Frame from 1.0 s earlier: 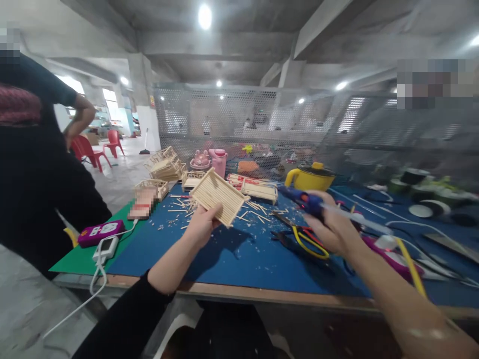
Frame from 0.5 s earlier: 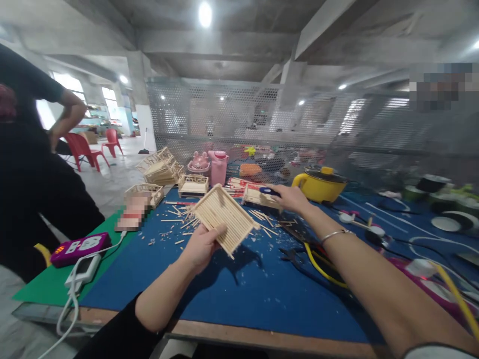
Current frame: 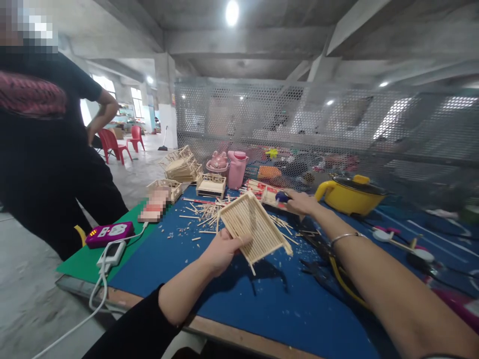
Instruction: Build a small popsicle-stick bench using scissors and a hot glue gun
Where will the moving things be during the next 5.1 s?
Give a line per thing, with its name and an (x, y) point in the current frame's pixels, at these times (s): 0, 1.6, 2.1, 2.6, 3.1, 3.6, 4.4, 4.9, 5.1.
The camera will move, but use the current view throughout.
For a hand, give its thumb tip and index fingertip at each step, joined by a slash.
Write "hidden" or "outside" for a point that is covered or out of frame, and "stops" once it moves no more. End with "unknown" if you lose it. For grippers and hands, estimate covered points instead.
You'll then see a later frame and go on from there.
wooden stick bench panel with short legs: (253, 228) (268, 259) (258, 260) (256, 263) (232, 241) (213, 242) (204, 239) (264, 262) (260, 255)
dark-handled cutting pliers: (320, 275) hidden (321, 278) hidden hidden hidden (318, 257) stops
left hand: (256, 236)/(254, 228) (248, 238)/(244, 235) (239, 250)/(227, 234) (241, 258)/(231, 240) (226, 242)/(221, 228) (208, 244)/(201, 229) (199, 241)/(192, 227) (256, 257)/(247, 243) (250, 247)/(234, 234)
right hand: (284, 200)/(282, 188) (300, 266)/(293, 259) (335, 294)/(326, 282) (300, 256)/(293, 262) (279, 233)/(281, 227) (280, 216)/(282, 210) (226, 223)/(236, 209) (313, 248)/(301, 247) (310, 280)/(300, 260)

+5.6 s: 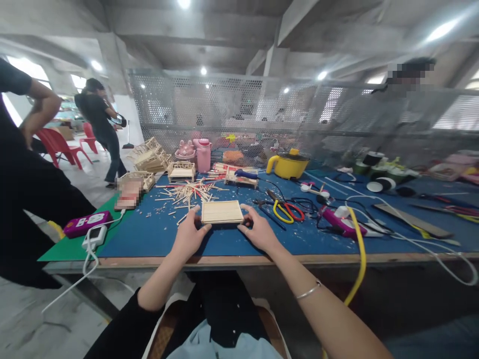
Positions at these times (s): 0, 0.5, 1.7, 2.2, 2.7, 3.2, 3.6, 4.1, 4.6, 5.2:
left hand: (211, 225)/(202, 207) (212, 226)/(199, 204) (210, 226)/(200, 205) (208, 222)/(205, 209) (208, 219)/(206, 210) (205, 223)/(195, 201) (206, 224)/(199, 203) (211, 220)/(201, 201) (224, 218)/(227, 220) (222, 214)/(224, 211)
right hand: (241, 227)/(240, 206) (249, 231)/(244, 205) (239, 224)/(247, 200) (238, 222)/(238, 210) (238, 220)/(237, 214) (241, 226)/(244, 201) (241, 223)/(241, 204) (241, 223)/(242, 202) (237, 218)/(234, 213) (237, 217)/(238, 205)

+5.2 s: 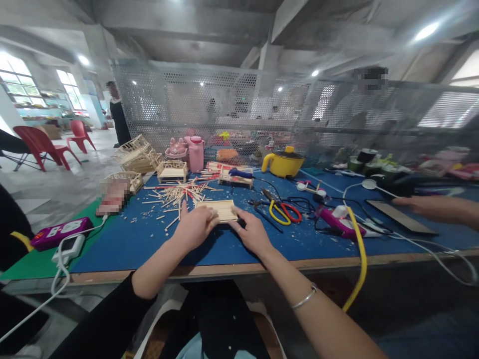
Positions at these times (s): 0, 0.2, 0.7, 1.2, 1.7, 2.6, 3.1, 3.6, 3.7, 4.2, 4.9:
wooden stick bench panel with short legs: (218, 210) (216, 212) (215, 211) (214, 212) (216, 212) (206, 210) (214, 217) (219, 209) (217, 205) (212, 218) (213, 204)
left hand: (214, 217)/(217, 214) (190, 207)/(192, 201) (202, 223)/(201, 216) (204, 223)/(195, 208) (203, 208)/(198, 202) (195, 224)/(188, 212) (192, 233)/(193, 222) (189, 221)/(191, 207) (192, 216)/(192, 201) (211, 205)/(209, 210) (203, 200)/(207, 195)
right hand: (230, 220)/(231, 207) (231, 222)/(234, 203) (231, 222)/(230, 217) (231, 222)/(230, 212) (233, 209)/(235, 203) (224, 226)/(228, 220) (226, 231)/(224, 222) (232, 220)/(234, 212) (234, 217)/(236, 212) (235, 211)/(233, 216) (256, 199)/(255, 197)

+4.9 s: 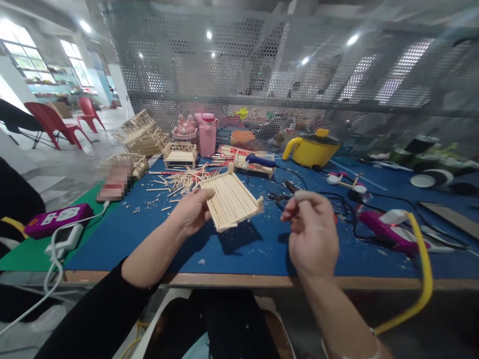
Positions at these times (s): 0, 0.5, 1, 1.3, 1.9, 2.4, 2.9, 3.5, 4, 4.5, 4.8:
wooden stick bench panel with short legs: (229, 199) (227, 201) (225, 202) (226, 242) (231, 248) (232, 251) (232, 246) (236, 224) (244, 221) (243, 223) (240, 222)
left hand: (218, 194)/(222, 188) (216, 195)/(216, 187) (219, 196)/(215, 187) (235, 222)/(233, 220) (239, 227)/(237, 230) (241, 228)/(238, 231) (240, 221)/(240, 224) (236, 206)/(235, 207) (232, 230)/(230, 221) (257, 260)/(259, 234) (261, 243)/(255, 206)
right hand: (293, 200)/(290, 196) (238, 222)/(237, 216) (248, 227)/(247, 219) (284, 192)/(276, 191) (232, 208)/(229, 208) (235, 201)/(235, 204) (243, 198)/(240, 200) (267, 173)/(260, 162) (244, 213)/(237, 203) (266, 201)/(264, 207) (264, 228)/(261, 232)

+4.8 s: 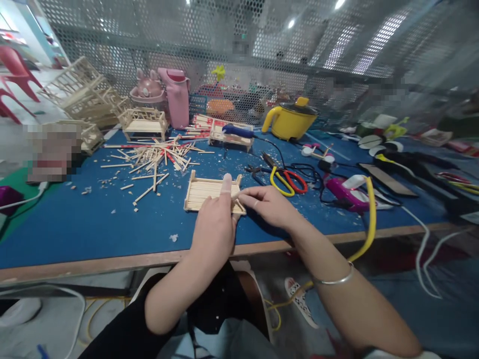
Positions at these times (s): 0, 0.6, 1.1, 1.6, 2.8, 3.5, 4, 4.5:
left hand: (235, 214)/(229, 175) (234, 212)/(232, 188) (244, 212)/(242, 213) (240, 219)/(239, 200) (238, 212)/(239, 180) (162, 218)/(156, 193) (180, 211)/(172, 177) (175, 214)/(169, 180)
right hand: (238, 198)/(236, 203) (246, 202)/(245, 202) (247, 205)/(246, 205) (261, 195)/(252, 188) (247, 207)/(245, 208) (232, 219)/(222, 212) (199, 207)/(187, 199) (193, 204)/(187, 199)

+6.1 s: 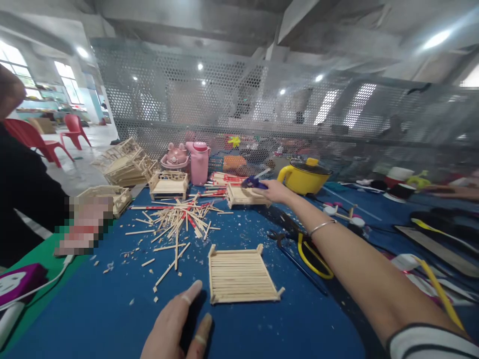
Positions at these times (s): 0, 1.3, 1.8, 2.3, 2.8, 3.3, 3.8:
blue hot glue gun: (254, 183) (337, 338) (334, 340) (344, 339) (283, 357) (246, 352) (250, 345)
left hand: (200, 317)/(199, 283) (267, 344)/(261, 305) (266, 345)/(261, 306) (265, 345)/(264, 309) (175, 319)/(173, 279) (177, 323)/(183, 288) (177, 324)/(183, 289)
right hand: (252, 190)/(253, 187) outside/(329, 332) outside/(325, 320) outside/(332, 324) outside/(276, 328) outside/(242, 319) (257, 358)/(249, 319)

